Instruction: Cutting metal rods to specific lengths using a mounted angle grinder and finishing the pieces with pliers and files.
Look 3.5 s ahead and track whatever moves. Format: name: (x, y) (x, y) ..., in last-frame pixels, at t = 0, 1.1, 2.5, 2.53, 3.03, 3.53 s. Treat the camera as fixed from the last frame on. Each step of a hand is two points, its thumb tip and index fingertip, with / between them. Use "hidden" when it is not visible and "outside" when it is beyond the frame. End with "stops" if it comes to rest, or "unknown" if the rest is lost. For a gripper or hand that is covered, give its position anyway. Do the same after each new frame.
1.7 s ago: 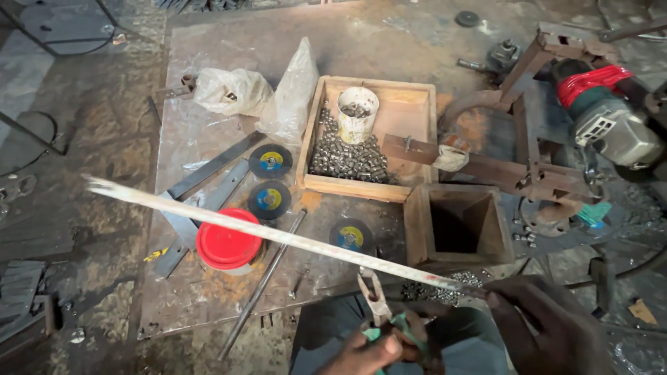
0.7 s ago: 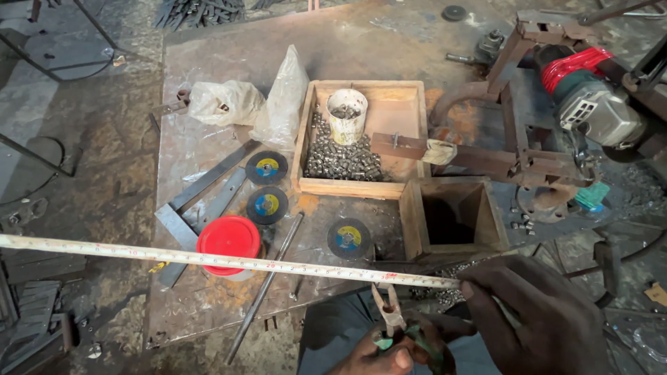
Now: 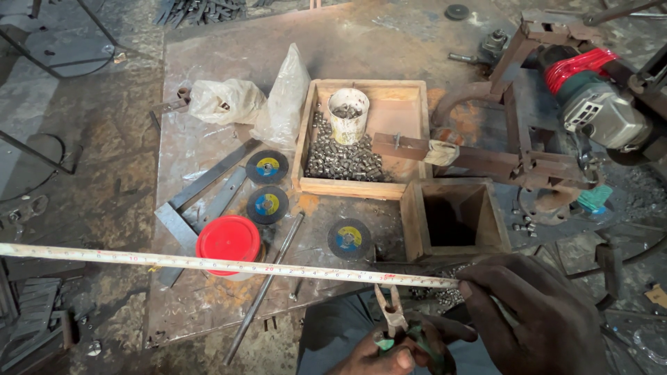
tape measure: (281, 270) (285, 272) hidden hidden hidden (366, 234)
green-handled pliers: (397, 328) (399, 330) (303, 316) (300, 318) (299, 299) (338, 184)
left hand: (404, 342)/(444, 317) (406, 346)/(448, 323) (306, 329)/(338, 320) (297, 329)/(329, 318) (302, 304)/(326, 302) (347, 189)/(350, 194)
right hand: (471, 286)/(471, 283) (470, 286)/(472, 282) (409, 250)/(424, 240) (394, 251)/(410, 242) (346, 219)/(353, 203) (370, 307)/(377, 289)

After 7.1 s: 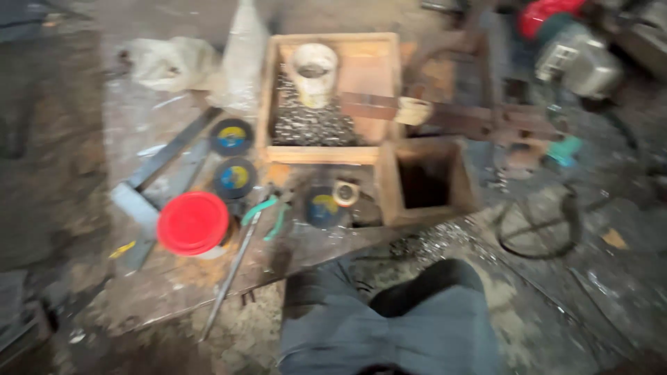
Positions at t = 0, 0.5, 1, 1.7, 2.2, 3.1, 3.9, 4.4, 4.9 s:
steel rod: (231, 273) (233, 239) (243, 238) (249, 247) (339, 230) (352, 195) (331, 195) (328, 211) (326, 214)
short cut metal piece: hidden hidden hidden hidden hidden hidden hidden (419, 158) (427, 176)
left hand: (280, 294)/(264, 268) (248, 253)/(241, 245) (239, 258)/(234, 244) (236, 296)/(227, 294) (310, 267)/(305, 262) (325, 233)/(318, 232) (301, 239)/(298, 236) (293, 243)/(289, 241) (293, 247)/(292, 244)

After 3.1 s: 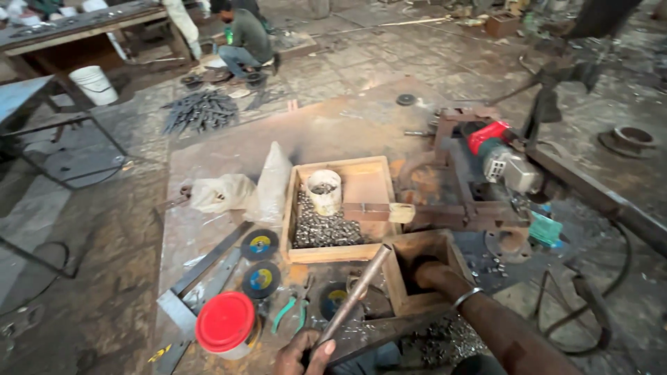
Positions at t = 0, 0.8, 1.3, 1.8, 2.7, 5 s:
steel rod: (349, 302) (327, 305) (327, 321) (327, 324) (339, 326) (362, 306)
short cut metal piece: hidden hidden (381, 263) (381, 278) hidden hidden
left hand: (328, 344)/(322, 344) (304, 352)/(302, 350) (297, 358)/(294, 356) (299, 363)/(298, 360) (308, 353)/(297, 346) (334, 342)/(331, 335)
right hand: (407, 277)/(406, 272) (405, 273)/(405, 269) (391, 269)/(380, 249) (389, 285)/(378, 268) (398, 273)/(408, 288) outside

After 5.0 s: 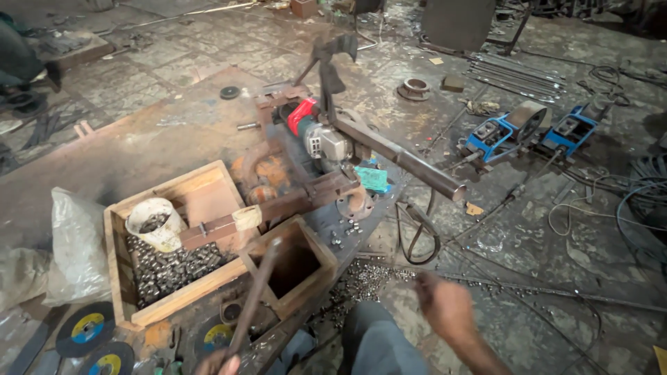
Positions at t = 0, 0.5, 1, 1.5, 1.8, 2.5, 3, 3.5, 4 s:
steel rod: (250, 307) (263, 228) (271, 201) (273, 200) stops
left hand: (232, 358)/(227, 353) (243, 248)/(233, 238) (270, 208)/(260, 201) (274, 207)/(264, 202) (274, 209)/(269, 201) (281, 206)/(280, 201) (288, 200)/(275, 205) stops
right hand: (417, 286)/(421, 280) (435, 171)/(445, 152) (392, 108)/(412, 98) (396, 134)/(404, 111) (396, 145)/(405, 123) (397, 162)/(407, 139) (404, 198)/(402, 162) (398, 213)/(396, 174) (395, 219)/(393, 179)

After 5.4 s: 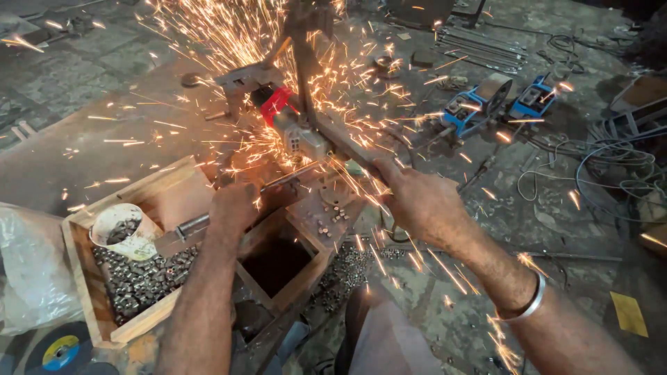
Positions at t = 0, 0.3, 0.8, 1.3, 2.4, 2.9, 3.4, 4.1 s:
steel rod: (261, 190) (260, 191) (259, 190) (258, 191) (259, 192) (257, 193) (257, 195) (261, 209)
left hand: (258, 196)/(259, 191) (268, 190)/(259, 191) (254, 191)/(251, 195) (257, 189)/(259, 186) (260, 192)/(254, 192) (267, 190)/(260, 184) (273, 193)/(257, 195) (260, 218)/(253, 205)
right hand: (382, 200)/(380, 161) (382, 201)/(379, 164) (380, 200)/(378, 167) (379, 203)/(376, 164) (379, 204)/(377, 166) (376, 208)/(374, 171) (392, 113)/(407, 97) (385, 93)/(404, 79)

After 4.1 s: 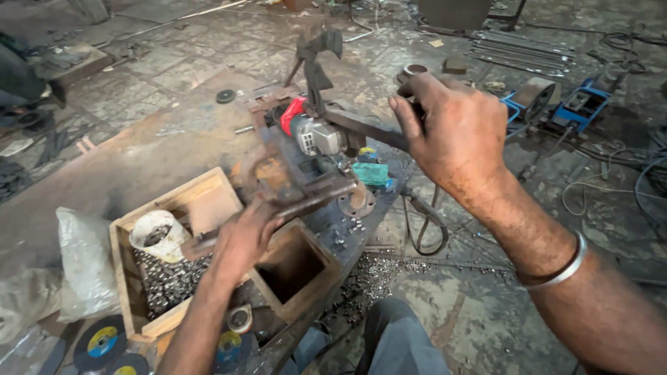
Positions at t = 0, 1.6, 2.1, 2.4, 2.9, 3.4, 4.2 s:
green-handled pliers: hidden outside outside outside outside (179, 364) (211, 293)
steel rod: (279, 214) (99, 347) (101, 347) (99, 349) (75, 362) (72, 371) (76, 367)
left hand: (279, 222)/(273, 210) (117, 333)/(119, 331) (117, 334)/(120, 332) (114, 342)/(115, 340) (92, 356)/(80, 340) outside/(63, 362) outside/(71, 357)

